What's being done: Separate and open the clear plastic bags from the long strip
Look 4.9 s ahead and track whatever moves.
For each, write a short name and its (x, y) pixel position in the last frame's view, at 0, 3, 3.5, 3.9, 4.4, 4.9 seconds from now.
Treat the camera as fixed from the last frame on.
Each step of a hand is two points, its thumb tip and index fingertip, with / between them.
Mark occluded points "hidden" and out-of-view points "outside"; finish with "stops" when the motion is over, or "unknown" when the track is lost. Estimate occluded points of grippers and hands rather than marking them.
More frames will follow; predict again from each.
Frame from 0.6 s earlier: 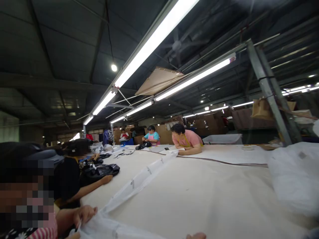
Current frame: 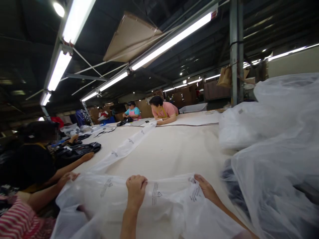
long strip of clear plastic bags: (92, 179) (79, 201) (77, 199) (75, 198) (91, 179) (88, 188)
clear printed plastic bag: hidden hidden hidden (207, 213) (186, 217) (190, 220)
left hand: (145, 181)/(148, 182) (136, 180)/(137, 186) (127, 180)/(127, 180) (141, 176)/(142, 181) (170, 185)/(170, 188) (173, 187)/(172, 182)

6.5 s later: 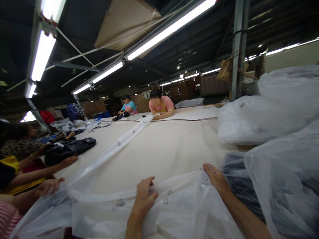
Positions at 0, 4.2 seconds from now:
left hand: (154, 195)/(155, 179) (139, 182)/(142, 183)
right hand: (203, 164)/(202, 168) (187, 172)/(186, 174)

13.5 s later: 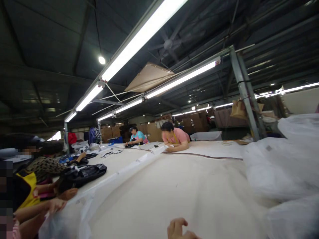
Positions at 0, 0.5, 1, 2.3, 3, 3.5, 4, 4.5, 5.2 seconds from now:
long strip of clear plastic bags: hidden (102, 208) (106, 206) (112, 204) (106, 207) (107, 206) (99, 211) (97, 207) (111, 204)

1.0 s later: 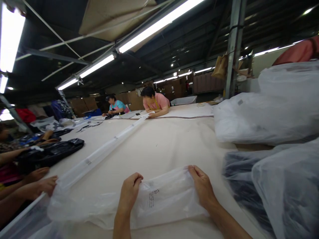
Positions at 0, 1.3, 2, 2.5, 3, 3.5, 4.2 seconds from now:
long strip of clear plastic bags: (67, 189) (73, 187) (66, 191) (68, 190) (54, 199) (55, 193) (74, 186)
clear printed plastic bag: (169, 196) (172, 201) (168, 201) (171, 201) (195, 195) (192, 204) (187, 217)
left hand: (141, 178)/(144, 181) (148, 182)/(148, 187) (142, 176)/(139, 183) (146, 185)/(145, 190) (118, 178)/(119, 181) (122, 172)/(124, 174) (162, 177)/(164, 180)
right hand: (189, 167)/(191, 175) (195, 163)/(193, 168) (194, 163)/(192, 168) (198, 162)/(195, 167) (222, 161)/(211, 167) unknown

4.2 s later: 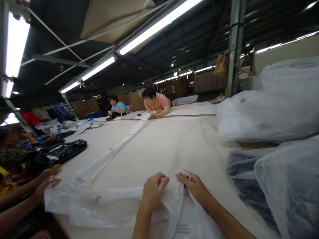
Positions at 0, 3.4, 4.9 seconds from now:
long strip of clear plastic bags: (80, 186) (101, 174) (107, 175)
clear printed plastic bag: (192, 216) hidden (197, 208)
left hand: (165, 177)/(167, 180) (150, 182)/(150, 184) (156, 182)/(154, 188)

